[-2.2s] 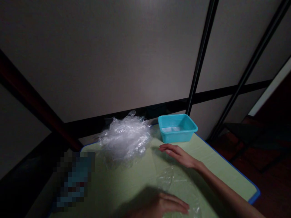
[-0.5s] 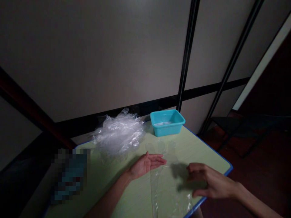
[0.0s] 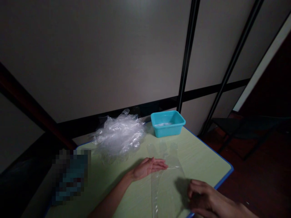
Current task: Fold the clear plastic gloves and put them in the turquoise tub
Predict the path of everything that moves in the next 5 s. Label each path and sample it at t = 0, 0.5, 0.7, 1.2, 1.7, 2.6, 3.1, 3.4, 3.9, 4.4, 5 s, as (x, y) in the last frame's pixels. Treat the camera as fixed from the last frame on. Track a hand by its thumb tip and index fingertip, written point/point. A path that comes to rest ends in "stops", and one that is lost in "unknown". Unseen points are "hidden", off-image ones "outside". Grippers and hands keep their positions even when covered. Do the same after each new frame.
clear plastic glove: (168, 180) (169, 162) (169, 164) (171, 169) (170, 160) (164, 155) (162, 154) (163, 155) (164, 154) (164, 152) (165, 152)
left hand: (155, 158)/(165, 163) (160, 178)/(169, 169) (163, 174)/(170, 174) (164, 178)/(173, 178) (160, 161)/(167, 165) (154, 149)/(156, 145) (156, 177)/(159, 158) (156, 181)/(160, 161) (157, 179)/(160, 159) (171, 185)/(169, 159) (170, 167)/(168, 148)
right hand: (193, 212)/(196, 216) (187, 164)/(186, 169) (191, 196)/(179, 175) (188, 185)/(179, 164) (182, 168)/(181, 173) (177, 153)/(176, 148) (179, 182)/(173, 160) (181, 189)/(176, 164) (183, 189)/(177, 164) (169, 183)/(167, 156) (167, 162)/(164, 148)

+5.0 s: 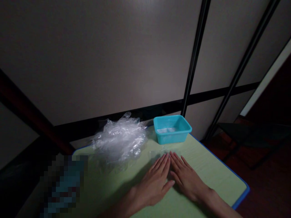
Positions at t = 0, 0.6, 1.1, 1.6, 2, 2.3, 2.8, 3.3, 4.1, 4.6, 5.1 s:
clear plastic glove: (168, 162) (164, 159) (166, 161) (167, 165) (167, 164) (167, 164) (170, 166) (165, 183) stops
left hand: (173, 181)/(172, 159) (169, 177)/(167, 154) (164, 171)/(162, 151) (156, 186)/(162, 174) (158, 184)/(163, 174) (158, 183)/(163, 173) (154, 167)/(157, 170) (155, 157)/(150, 164) (156, 167)/(161, 163) (144, 177)/(151, 171) (149, 186)/(157, 181)
right hand: (170, 174)/(167, 157) (164, 168)/(163, 152) (172, 162)/(169, 149) (186, 175)/(189, 181) (187, 175)/(184, 176) (187, 173)/(181, 175) (186, 165)/(186, 169) (183, 173)/(188, 174) (185, 174)/(182, 175) (168, 174)/(163, 158) (182, 187)/(180, 187)

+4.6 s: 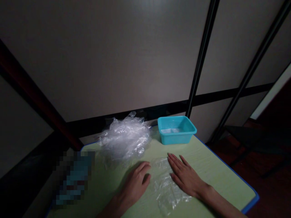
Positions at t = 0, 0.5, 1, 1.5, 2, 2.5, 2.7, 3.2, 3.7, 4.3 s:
clear plastic glove: (167, 184) (169, 184) (170, 183) (171, 183) (170, 180) (169, 183) (167, 181) (165, 172) (163, 167) (163, 166)
left hand: (148, 175)/(154, 170) (153, 185)/(160, 180) (160, 188)/(169, 181) (163, 188)/(170, 180) (163, 185)/(169, 179) (162, 182)/(167, 179) (158, 178)/(161, 177) (150, 176)/(153, 173) (150, 173)/(151, 165) (150, 174)/(151, 158)
right hand: (171, 175)/(167, 158) (186, 189)/(183, 188) (193, 195)/(196, 202) (193, 197)/(195, 201) (193, 194)/(191, 197) (185, 185)/(180, 184) (184, 182)/(179, 181) (182, 172)/(180, 175) (178, 162)/(176, 156) (179, 161)/(176, 155)

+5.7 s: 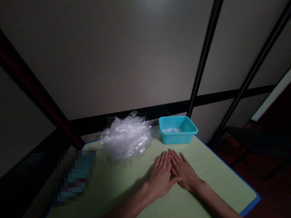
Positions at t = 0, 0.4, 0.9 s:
clear plastic glove: (167, 166) (164, 166) (161, 166)
left hand: (181, 178)/(171, 156) (169, 178)/(162, 157) (159, 179)/(154, 156)

